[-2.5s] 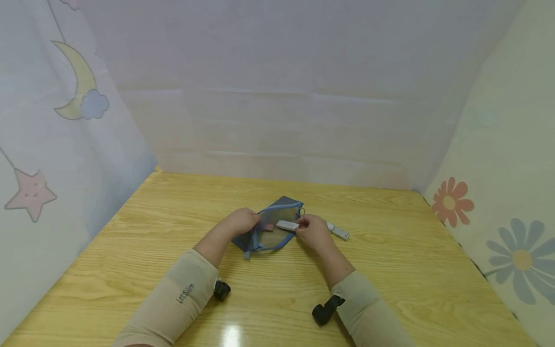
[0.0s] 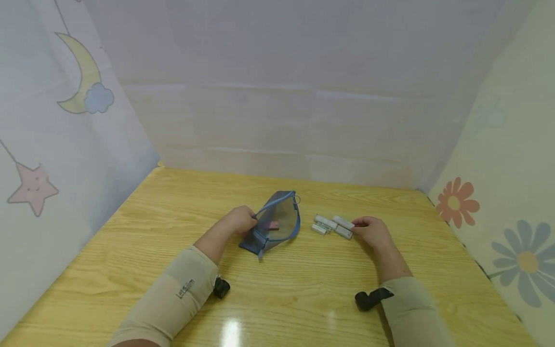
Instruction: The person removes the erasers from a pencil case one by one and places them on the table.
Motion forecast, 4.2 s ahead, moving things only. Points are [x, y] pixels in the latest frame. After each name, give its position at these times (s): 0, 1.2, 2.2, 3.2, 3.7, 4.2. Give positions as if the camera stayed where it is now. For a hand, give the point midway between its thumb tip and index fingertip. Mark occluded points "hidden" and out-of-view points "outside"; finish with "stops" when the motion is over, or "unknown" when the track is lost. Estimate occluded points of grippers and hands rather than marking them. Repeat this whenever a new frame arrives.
right hand: [359, 227] [329, 218] [289, 222] [283, 227] [283, 229] [289, 227]

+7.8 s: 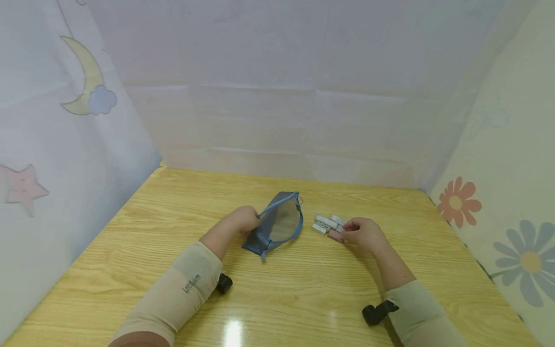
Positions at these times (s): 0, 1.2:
left hand: [261, 227] [282, 244]

